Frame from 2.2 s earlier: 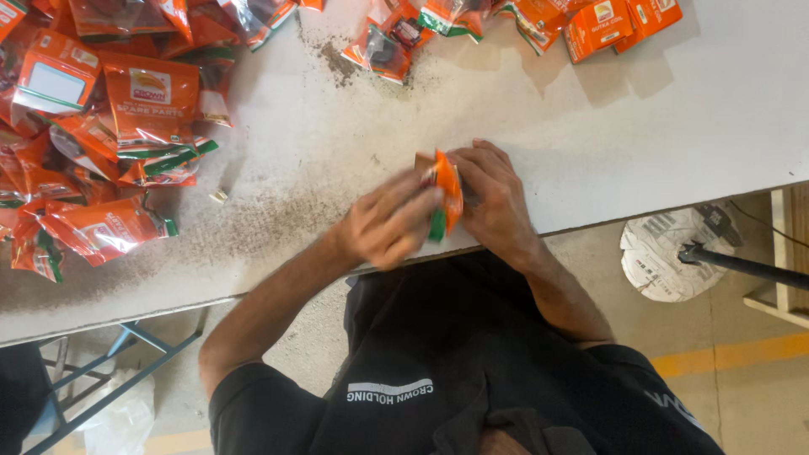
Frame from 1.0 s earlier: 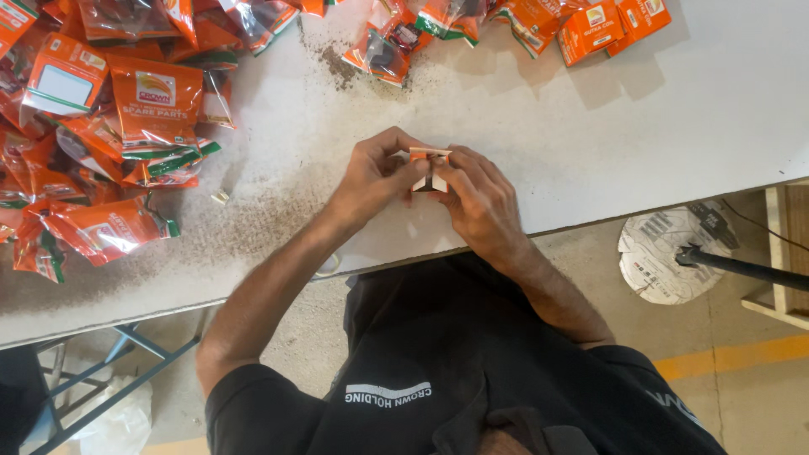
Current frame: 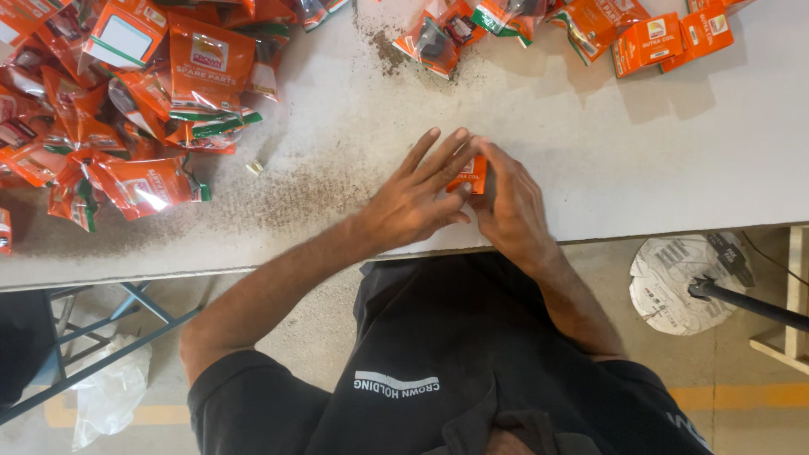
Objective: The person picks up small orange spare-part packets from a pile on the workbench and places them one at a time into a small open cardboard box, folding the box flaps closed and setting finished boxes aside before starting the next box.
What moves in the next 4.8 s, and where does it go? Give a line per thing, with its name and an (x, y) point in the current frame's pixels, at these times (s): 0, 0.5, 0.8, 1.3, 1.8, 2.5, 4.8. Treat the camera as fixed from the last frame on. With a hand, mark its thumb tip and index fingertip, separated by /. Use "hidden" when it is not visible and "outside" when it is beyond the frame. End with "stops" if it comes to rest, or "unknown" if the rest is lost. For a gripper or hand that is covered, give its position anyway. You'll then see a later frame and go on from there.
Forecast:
small orange cardboard box: (466, 174) (625, 85) (625, 85) (625, 85) (625, 85) (625, 85) hidden
orange spare-part packet: (429, 45) (429, 45) (429, 45) (436, 69) (463, 171) (463, 167) hidden
left hand: (466, 221)/(453, 197) (167, 65)/outside (447, 144)/(475, 93) (419, 103)/(423, 63) (462, 188)/(461, 169) (461, 153)/(451, 149) (421, 46)/(433, 11)
right hand: (473, 191)/(487, 144) (477, 173)/(525, 129) (461, 179)/(480, 122) (461, 191)/(487, 154) (461, 191)/(477, 150) (464, 193)/(477, 144) (534, 152)/(508, 96)

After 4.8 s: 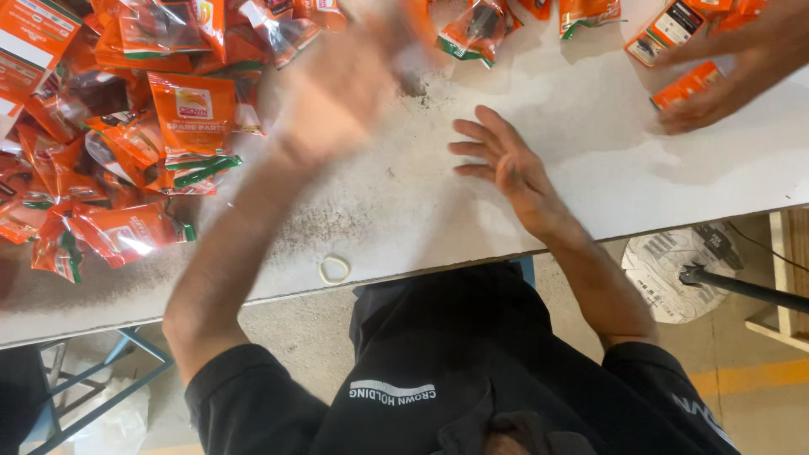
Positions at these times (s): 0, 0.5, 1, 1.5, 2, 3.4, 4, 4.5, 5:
small orange cardboard box: (415, 32) (486, 169) (454, 187) (446, 182) (442, 186) (524, 122) (649, 38) stops
orange spare-part packet: (474, 33) (505, 14) (456, 211) (449, 189) hidden hidden hidden hidden hidden
left hand: (389, 74)/(398, 41) (494, 35)/outside (446, 220)/(437, 210) (443, 192)/(446, 177) (443, 178)/(439, 168) (351, 91)/(357, 54) (455, 150)/(484, 105) (378, 50)/(401, 22) (439, 177)/(427, 156)
right hand: (508, 166)/(479, 114) (473, 190)/(495, 144) (454, 196)/(460, 169) (441, 213)/(453, 169) (445, 208)/(447, 176) (492, 158)/(542, 111) (447, 187)/(494, 126) (453, 196)/(471, 155) (448, 200)/(463, 164)

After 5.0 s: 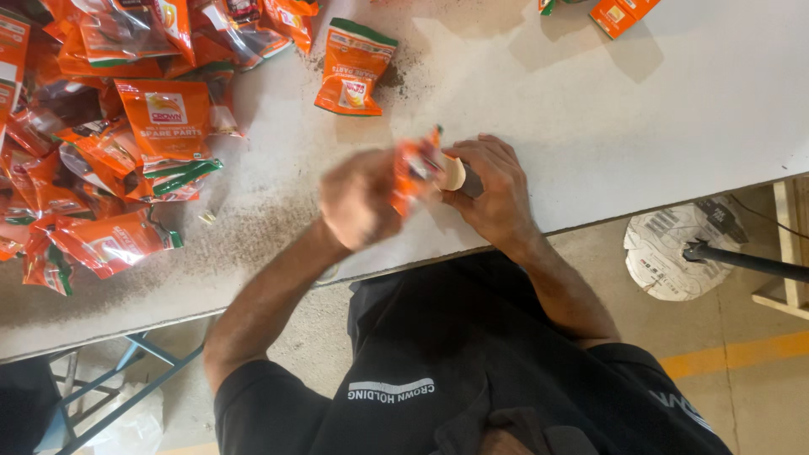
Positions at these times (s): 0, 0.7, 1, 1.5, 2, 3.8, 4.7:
small orange cardboard box: (450, 173) (439, 160) (433, 156) (430, 162) (439, 163) (585, 19) (585, 19)
orange spare-part packet: (416, 172) (439, 168) (432, 160) hidden hidden hidden hidden
orange spare-part packet: (354, 70) (354, 70) (354, 70) (354, 70) (354, 70) (354, 70) (383, 124)
left hand: (424, 168)/(410, 147) (434, 168)/(424, 143) (434, 148)/(429, 142) (426, 152)/(430, 148) (430, 188)/(428, 166) unknown
right hand: (437, 191)/(449, 153) (435, 191)/(448, 151) (434, 189)/(460, 143) (446, 181)/(441, 143) (445, 179)/(464, 150) (423, 171)/(459, 107) (438, 192)/(451, 152)

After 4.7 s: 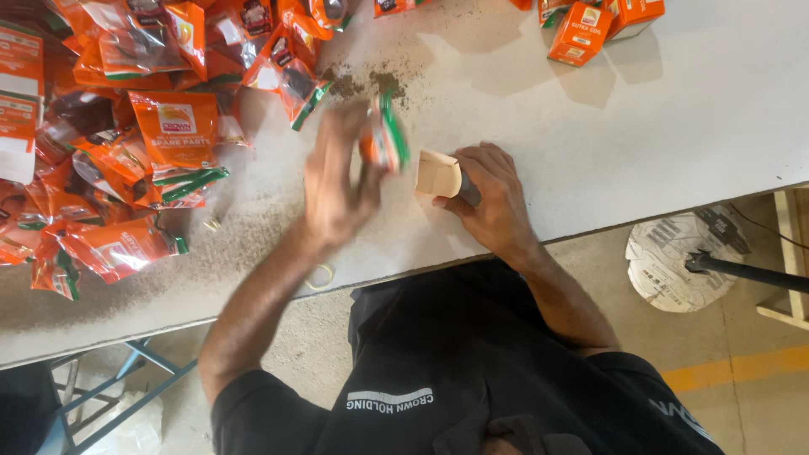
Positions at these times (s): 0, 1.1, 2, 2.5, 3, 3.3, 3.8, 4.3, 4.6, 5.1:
small orange cardboard box: (439, 176) (425, 174) (438, 181) (450, 153) (591, 35) stops
small orange cardboard box: hidden hidden hidden hidden (436, 40) (437, 175) (438, 187) (431, 173) (430, 176) (420, 173)
orange spare-part packet: (384, 134) (423, 177) hidden hidden hidden hidden hidden hidden hidden hidden
orange spare-part packet: (287, 78) (287, 78) (287, 78) (287, 78) (287, 78) (284, 68) (416, 197) (435, 183) (440, 183) hidden
left hand: (392, 153)/(381, 118) (422, 163)/(417, 165) (426, 198)/(427, 176) (428, 187)/(424, 148) (445, 74)/(447, 9) (311, 114)/(345, 89) (421, 232)/(413, 228) (438, 198)/(437, 168) (439, 178)/(424, 178) (424, 165)/(414, 160)
right hand: (438, 201)/(451, 162) (430, 203)/(443, 163) (436, 197)/(456, 163) (450, 173)/(475, 121) (459, 174)/(520, 108) (436, 197)/(450, 145) (436, 199)/(441, 165) (435, 203)/(443, 166) (433, 199)/(440, 160) (434, 200)/(438, 161)

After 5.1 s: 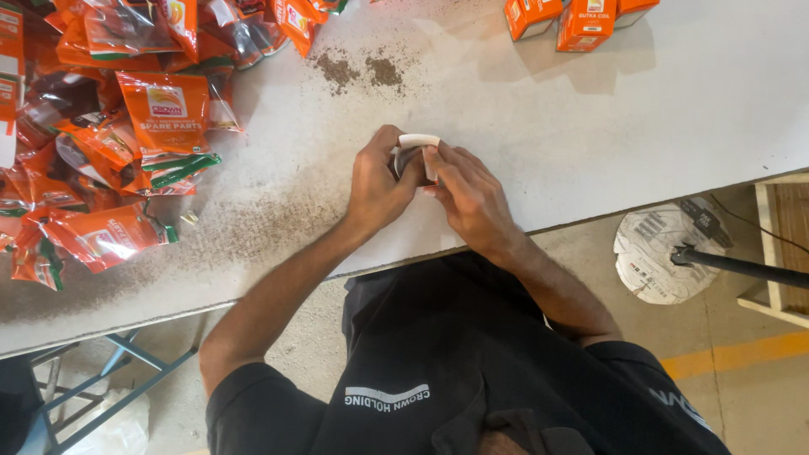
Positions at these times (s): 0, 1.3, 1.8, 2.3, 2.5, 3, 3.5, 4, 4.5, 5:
small orange cardboard box: (416, 161) (424, 169) outside (688, 2) stops
small orange cardboard box: hidden hidden hidden hidden (438, 121) (426, 164) (421, 158) (415, 157) stops
orange spare-part packet: (298, 21) (298, 21) (298, 21) (298, 21) (298, 21) (343, 110) (418, 167) (414, 161) (408, 164) hidden
left hand: (418, 154)/(409, 150) (418, 209)/(410, 181) unknown
right hand: (429, 189)/(433, 150) (428, 192)/(429, 138) (585, 27)/outside (454, 128)/(490, 46) (430, 152)/(439, 88) (424, 198)/(433, 152) (426, 195)/(428, 144) (421, 192)/(441, 132) (435, 181)/(422, 144) (434, 180)/(425, 155)

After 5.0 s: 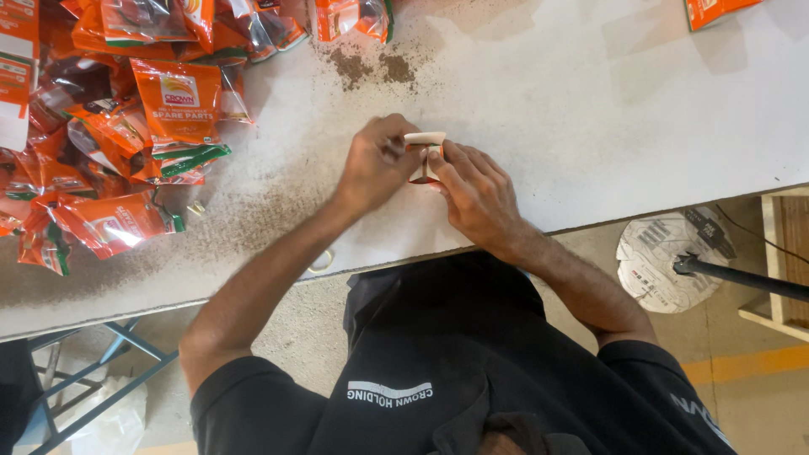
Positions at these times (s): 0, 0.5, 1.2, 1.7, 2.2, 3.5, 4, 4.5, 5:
small orange cardboard box: (425, 159) (433, 161) (587, 3) (587, 3) (587, 3) (587, 3) (587, 3) (587, 3) hidden
small orange cardboard box: hidden hidden hidden (465, 140) (443, 167) (434, 159) (440, 159) (537, 49) (572, 16)
orange spare-part packet: (353, 19) (353, 19) (353, 19) (353, 19) (394, 138) hidden hidden hidden hidden
left hand: (419, 154)/(419, 142) (429, 181)/(427, 162) outside (381, 100)/(394, 69) (393, 158)/(375, 137) (435, 152)/(438, 138) (434, 173)/(432, 154) unknown
right hand: (442, 180)/(435, 154) (437, 177)/(450, 156) (445, 159)/(501, 94) (445, 159)/(460, 109) (440, 192)/(450, 146) (444, 178)/(445, 152) (444, 177)/(460, 154) (486, 125)/(544, 76) (423, 168)/(463, 101)

